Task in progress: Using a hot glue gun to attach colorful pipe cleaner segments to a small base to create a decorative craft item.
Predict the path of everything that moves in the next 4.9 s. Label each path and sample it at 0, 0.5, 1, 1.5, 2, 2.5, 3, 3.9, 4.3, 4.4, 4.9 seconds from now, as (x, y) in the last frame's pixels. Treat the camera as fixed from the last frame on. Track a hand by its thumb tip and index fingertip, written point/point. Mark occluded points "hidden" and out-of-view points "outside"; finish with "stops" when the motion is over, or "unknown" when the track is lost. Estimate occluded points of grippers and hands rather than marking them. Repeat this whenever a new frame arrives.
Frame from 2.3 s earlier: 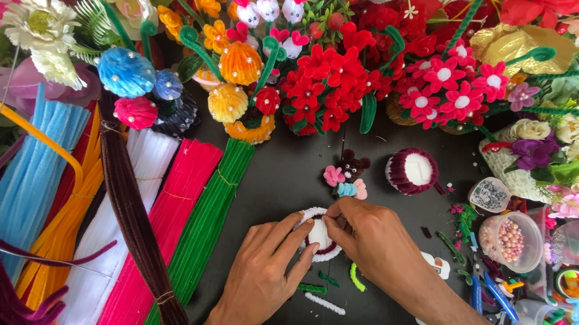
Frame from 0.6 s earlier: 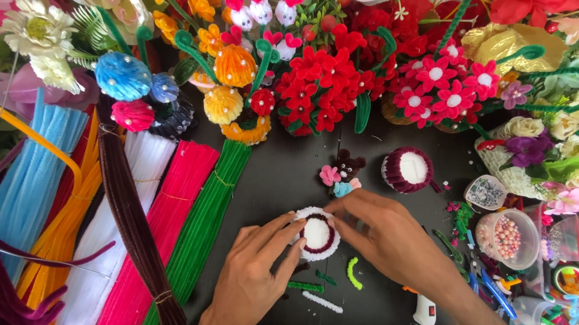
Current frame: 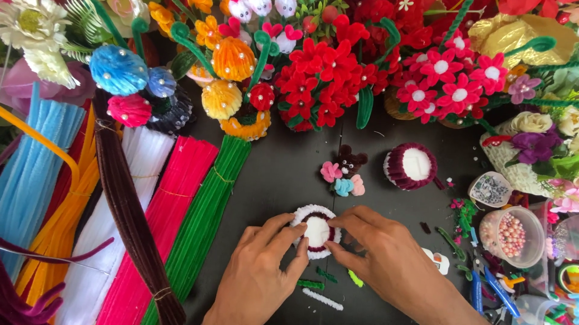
left hand: (305, 246)/(305, 230) (306, 245)/(307, 227) (309, 259)/(308, 244) (309, 258)/(309, 246) (308, 261)/(303, 226) (310, 261)/(291, 212) (315, 256)/(292, 205) (315, 250)/(313, 215) (318, 250)/(313, 215) stops
right hand: (330, 249)/(328, 227) (334, 253)/(327, 227) (335, 256)/(333, 236) (334, 258)/(332, 232) (316, 273)/(312, 253) (302, 273)/(305, 235) (300, 285)/(304, 235) (322, 262)/(329, 217) (327, 263)/(334, 226) (329, 264)/(336, 230) (322, 257)/(326, 215)

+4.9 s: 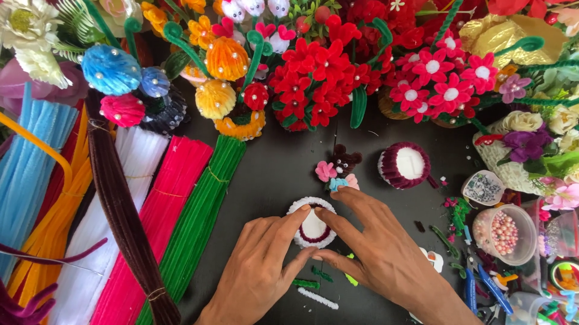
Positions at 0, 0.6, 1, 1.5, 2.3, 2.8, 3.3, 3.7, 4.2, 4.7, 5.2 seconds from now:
round white and maroon pipe cleaner base: (312, 223) (312, 223) (312, 223) (312, 223) (312, 223) (312, 223) (316, 228) (322, 234) (323, 232) stops
white hot glue gun: (432, 260) (432, 260) (424, 269) (425, 268) (436, 270) (473, 296) (525, 301) (456, 304) (400, 305) (379, 302) (377, 299)
left hand: (315, 247)/(306, 213) (327, 261)/(291, 190) (338, 262)/(316, 198) (334, 259)/(323, 210) (331, 259)/(313, 212) (332, 265)/(302, 190) (329, 261)/(317, 204) (324, 267)/(325, 213) (324, 262)/(327, 210) stops
right hand: (317, 256)/(321, 215) (404, 267)/(419, 240) (407, 304)/(429, 307) (408, 297)/(423, 297) (420, 299)/(434, 298) (451, 323)/(458, 295) (474, 316)/(464, 293) (422, 307)/(408, 278) (381, 289)/(361, 285) (362, 288)/(364, 282) (361, 288)/(364, 281)

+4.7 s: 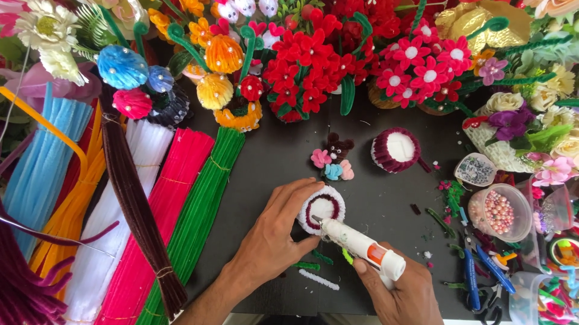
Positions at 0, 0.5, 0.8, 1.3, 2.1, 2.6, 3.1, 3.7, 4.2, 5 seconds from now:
white hot glue gun: (364, 248) (363, 247) (363, 248) (363, 249) (366, 250) (372, 250) (378, 249) (381, 246) (383, 243) (385, 239)
right hand: (359, 262)/(361, 258) (358, 262)/(361, 257) (358, 263)/(363, 254) (358, 265)/(363, 254) (362, 267)/(373, 274) (368, 268)/(374, 265) (372, 267)/(380, 267) (375, 265)/(383, 253) (377, 263)/(387, 247) (378, 258)/(389, 243)

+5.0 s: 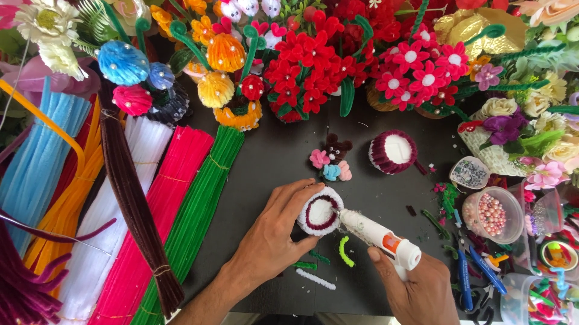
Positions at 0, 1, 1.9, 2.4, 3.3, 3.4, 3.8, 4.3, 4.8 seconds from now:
round white and maroon pipe cleaner base: (319, 211) (319, 212) (320, 212) (320, 211) (317, 209) (314, 207) (308, 201) (303, 208) (303, 208)
white hot glue gun: (382, 239) (373, 235) (360, 241) (358, 247) (400, 235) (411, 231) (410, 234) (409, 234) (408, 284)
left hand: (317, 238)/(322, 188) (318, 238)/(323, 188) (319, 238)/(322, 189) (317, 240)/(322, 187) (319, 236)/(318, 185) (318, 233)/(313, 183) (316, 229)/(306, 178) (312, 234)/(305, 181) (309, 239)/(305, 184)
right hand: (375, 258)/(386, 243) (366, 251)/(375, 242) (354, 257)/(363, 251) (352, 263)/(360, 263) (401, 244)/(388, 273) (419, 233)/(403, 272) (413, 227)/(397, 253) (412, 235)/(419, 282) (411, 247)/(429, 261)

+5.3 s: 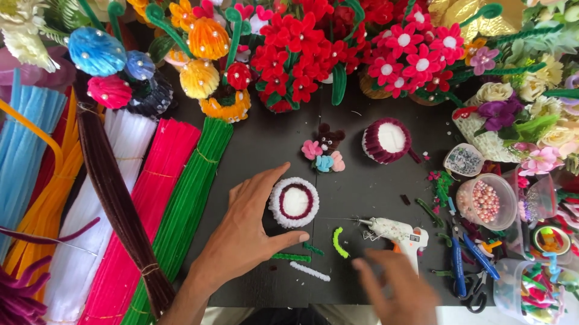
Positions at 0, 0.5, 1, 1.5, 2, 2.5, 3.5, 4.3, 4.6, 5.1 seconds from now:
lime green pipe cleaner segment: (337, 243) (334, 244) (291, 213) (284, 207) stops
left hand: (305, 238)/(289, 169) (302, 231)/(290, 176) (281, 217)/(281, 195) (286, 224)/(281, 193) (286, 226)/(282, 202) (288, 226)/(281, 201) (288, 226)/(284, 204) (298, 243)/(290, 213) stops
right hand: (358, 264)/(368, 250) (343, 267)/(343, 256) (312, 229)/(304, 220) (307, 223)/(302, 217) (305, 223)/(300, 218) (303, 220)/(297, 215) (305, 214)/(305, 210) (304, 216)/(301, 210) (310, 231)/(305, 215) (309, 235)/(302, 215)

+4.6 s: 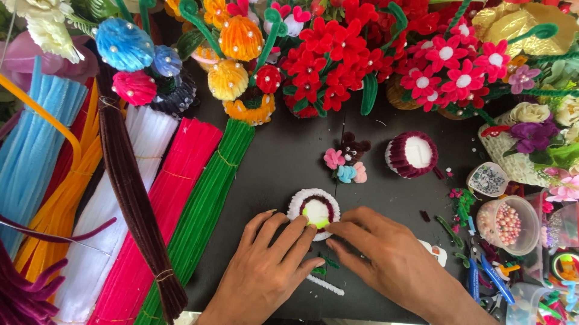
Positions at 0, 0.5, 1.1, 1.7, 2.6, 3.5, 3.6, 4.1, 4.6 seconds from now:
lime green pipe cleaner segment: (317, 224) (317, 224) (327, 239) stops
green pipe cleaner segment: (318, 271) (318, 271) (305, 270) (308, 272) (315, 256) hidden hidden hidden hidden
white pipe cleaner segment: (326, 285) (326, 285) (326, 285) (326, 285) (326, 285) (335, 241) (335, 231) (333, 224) (329, 216)
left hand: (320, 260)/(314, 227) (320, 260)/(314, 227) (296, 243)/(292, 227) (288, 266)/(286, 250) (295, 265)/(292, 260) (328, 251)/(323, 248) (329, 243)/(322, 242) (328, 229)/(320, 235) (327, 220)/(318, 231)
right hand: (333, 246)/(328, 228) (331, 250)/(325, 228) (331, 282)/(325, 265) (336, 275)/(334, 263) (339, 270)/(335, 260) (348, 253)/(352, 239) (348, 244)/(350, 231) (343, 234)/(340, 231) (338, 226)/(334, 233)

